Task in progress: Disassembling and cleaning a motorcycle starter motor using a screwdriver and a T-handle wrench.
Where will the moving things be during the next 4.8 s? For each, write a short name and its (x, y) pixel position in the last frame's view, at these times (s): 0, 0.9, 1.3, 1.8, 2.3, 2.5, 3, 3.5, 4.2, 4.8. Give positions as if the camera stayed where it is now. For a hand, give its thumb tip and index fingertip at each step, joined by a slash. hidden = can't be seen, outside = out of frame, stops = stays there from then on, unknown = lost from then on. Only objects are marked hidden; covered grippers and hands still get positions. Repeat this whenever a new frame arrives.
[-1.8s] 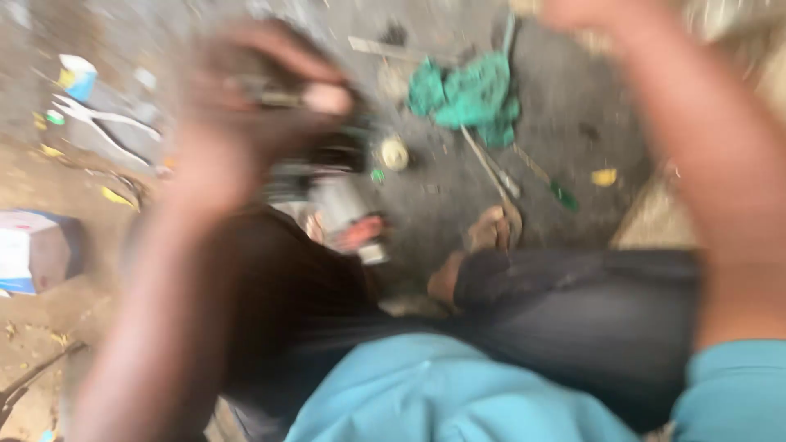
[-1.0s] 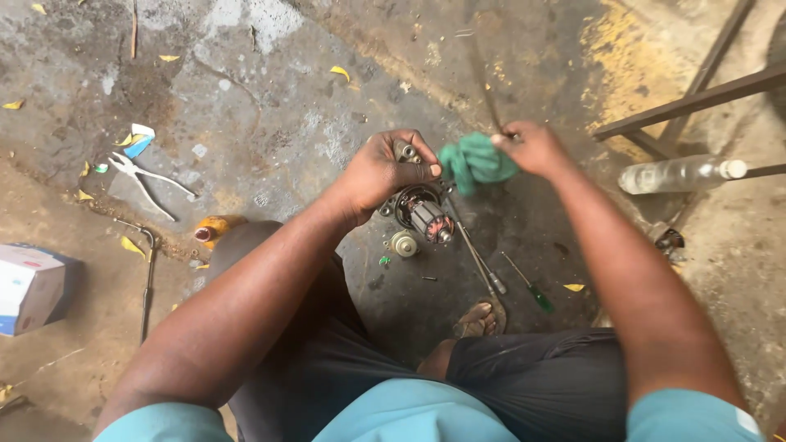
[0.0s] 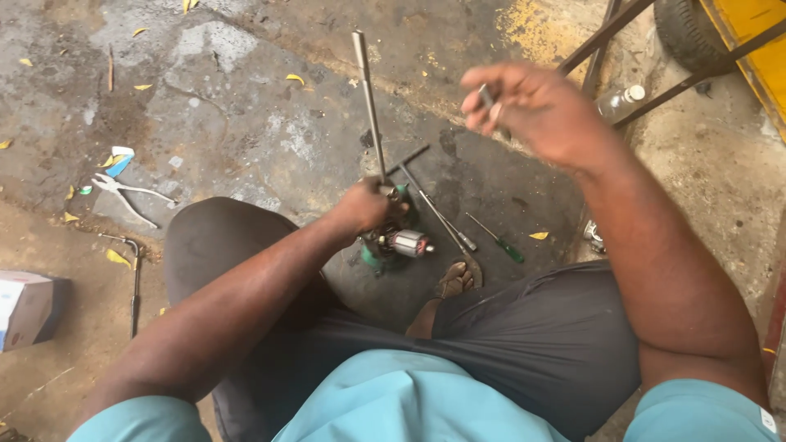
metal starter motor housing: (387, 221) (368, 264) (388, 251) (386, 254) (406, 237) (404, 222) (333, 124) (313, 122) (260, 166) (254, 175)
copper-wound motor armature: (410, 243) (389, 296) (400, 285) (394, 294) (412, 276) (416, 257) (374, 140) (353, 142) (292, 196) (281, 211)
T-handle wrench with teal grip: (372, 117) (505, 144) (448, 126) (544, 139) (482, 115) (647, 97) hidden (536, 186) (374, 246) (378, 256)
left hand: (409, 208)/(400, 191) (401, 254)/(402, 232) (413, 245)/(409, 225) (413, 256)/(415, 235) (426, 237)/(427, 219) (428, 218)/(438, 179) (347, 99)/(343, 85) (324, 91)/(316, 81) (282, 152)/(280, 143) (275, 175)/(275, 162)
right hand: (488, 107)/(466, 80) (501, 144)/(496, 116) (417, 200)/(398, 178) (505, 80)/(490, 67) (418, 184)/(413, 184) (484, 119)/(471, 131) (559, 175)/(529, 144) (574, 295)/(554, 200) (491, 313)/(467, 287) (489, 317)/(463, 294)

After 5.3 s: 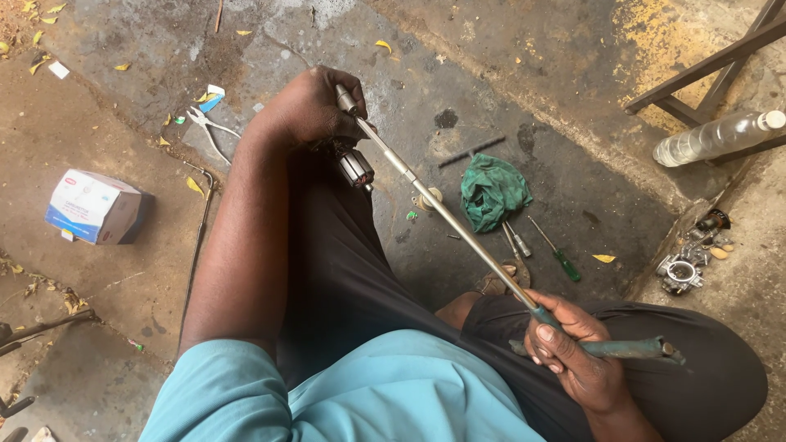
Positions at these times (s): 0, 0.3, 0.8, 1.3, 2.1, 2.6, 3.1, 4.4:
metal starter motor housing: (340, 128) (341, 129) (346, 136) (348, 138) (344, 140) (342, 149) (339, 148) (395, 76)
copper-wound motor armature: (355, 167) (355, 169) (359, 170) (356, 174) (354, 174) (354, 180) (355, 177) (437, 90)
T-handle wrench with teal grip: (458, 230) (458, 230) (458, 228) (453, 232) (453, 234) (453, 240) (460, 233) (547, 139)
left hand: (362, 137)/(358, 117) (362, 137)/(358, 118) (365, 135)/(361, 117) (365, 138)/(357, 120) (360, 138)/(356, 120) (366, 148)/(355, 126) (369, 147)/(355, 125) (417, 44)/(398, 29)
right hand: (546, 326)/(520, 293) (548, 325)/(523, 293) (544, 327)/(502, 307) (530, 329)/(498, 313) (515, 334)/(501, 306) (508, 329)/(501, 299) (520, 318)/(517, 297) (566, 185)/(572, 170)

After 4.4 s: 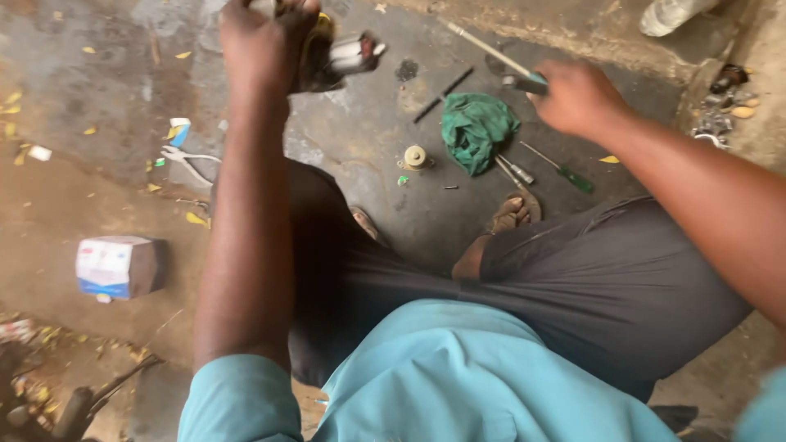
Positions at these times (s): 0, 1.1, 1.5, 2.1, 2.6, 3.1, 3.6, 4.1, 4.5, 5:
metal starter motor housing: (307, 55) (394, 53) (290, 5) (373, 61) (316, 57) (324, 45) (322, 50) (269, 30) (278, 49) (285, 51)
copper-wound motor armature: (354, 54) (382, 29) (440, 13) (444, 62) (464, 67) (447, 71) stops
T-handle wrench with teal grip: (501, 58) (458, 75) stops
green cloth rag: (476, 129) (476, 129) (476, 129) (476, 129) (476, 129) (454, 111) (419, 48) (269, 50) (266, 41) (299, 110)
left hand: (313, 13)/(290, 4) (410, 25)/(398, 26) outside (383, 23)/(371, 16) (320, 15)/(304, 13) (326, 4)/outside outside outside outside/(262, 11) (284, 5)/(290, 12)
right hand: (536, 101)/(540, 81) (411, 110)/(434, 90) (445, 126)/(453, 100) (459, 114)/(461, 92) (485, 97)/(487, 82) (456, 110)/(471, 97) (436, 8)/(440, 13) (333, 86)/(308, 29) (321, 99)/(299, 31) (345, 90)/(307, 25)

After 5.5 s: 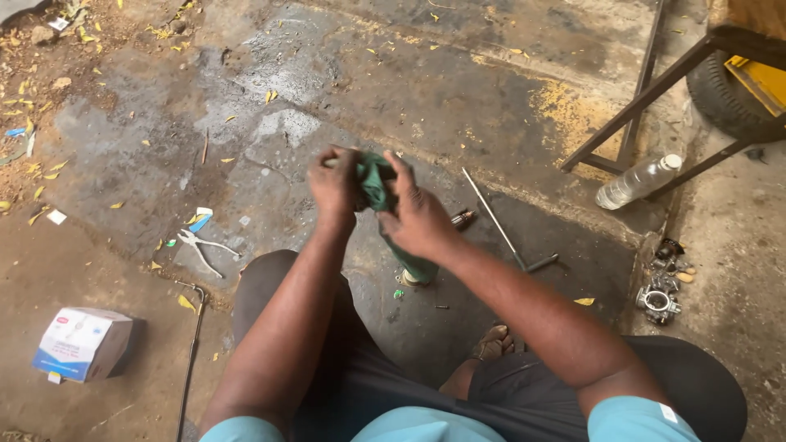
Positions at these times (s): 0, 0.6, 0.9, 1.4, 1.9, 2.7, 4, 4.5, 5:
metal starter motor housing: (359, 184) (372, 187) (361, 196) (360, 190) (356, 192) (361, 196) (354, 181) (368, 181) (383, 182)
green cloth rag: (383, 196) (381, 229) (377, 202) (372, 213) (372, 207) (372, 226) (368, 230) (354, 201) (395, 223)
left hand: (356, 153)/(358, 158) (376, 160)/(372, 168) (358, 152)/(358, 165) (363, 157)/(359, 167) (357, 154)/(356, 163) (364, 160)/(368, 166) (326, 143)/(337, 157) (348, 147)/(363, 158) (388, 160)/(380, 177)
right hand: (382, 217)/(388, 156) (385, 212)/(394, 179) (377, 208)/(391, 174) (369, 220)/(377, 183) (368, 223)/(372, 178) (372, 223)/(376, 189) (399, 205)/(411, 206) (366, 205)/(361, 178) (388, 184)/(403, 182)

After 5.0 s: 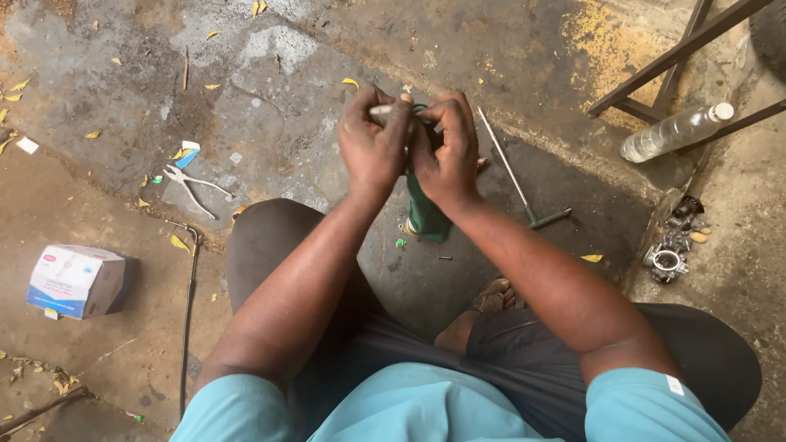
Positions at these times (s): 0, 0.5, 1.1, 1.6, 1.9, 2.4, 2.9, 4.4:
metal starter motor housing: (395, 123) (389, 127) (393, 146) (396, 158) (366, 132) (384, 143) (395, 150) (358, 130)
green cloth rag: (424, 190) (412, 141) (470, 172) (469, 159) (515, 197) (473, 178) (485, 202) (525, 236)
left hand: (403, 96)/(393, 117) (380, 89)/(379, 102) (372, 96)/(381, 105) (380, 108)/(388, 117) (338, 92)/(348, 97) (353, 100)/(370, 104) (390, 115)/(389, 115) (290, 74)/(323, 80)
right hand: (403, 126)/(420, 124) (431, 105)/(433, 105) (488, 65)/(479, 82) (404, 133)/(415, 122) (414, 153)/(427, 148) (412, 145)/(410, 130) (418, 154)/(427, 143) (512, 203)/(508, 195)

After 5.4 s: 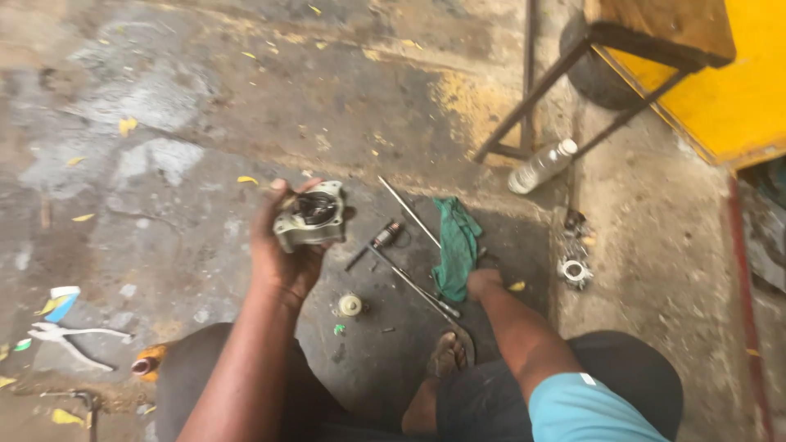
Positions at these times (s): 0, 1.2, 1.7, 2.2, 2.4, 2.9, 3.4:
metal starter motor housing: (312, 215) (306, 211) (276, 213) (248, 177) (256, 177) (298, 191) (323, 192)
green-handled screwdriver: hidden hidden hidden (309, 177) (278, 162) (311, 164) (435, 173)
left hand: (279, 181)/(320, 179) (280, 178)/(281, 180) (255, 183)/(270, 187) (231, 167)/(219, 144) (199, 182)/(233, 166) (254, 190)/(290, 167) (306, 179)/(326, 170)

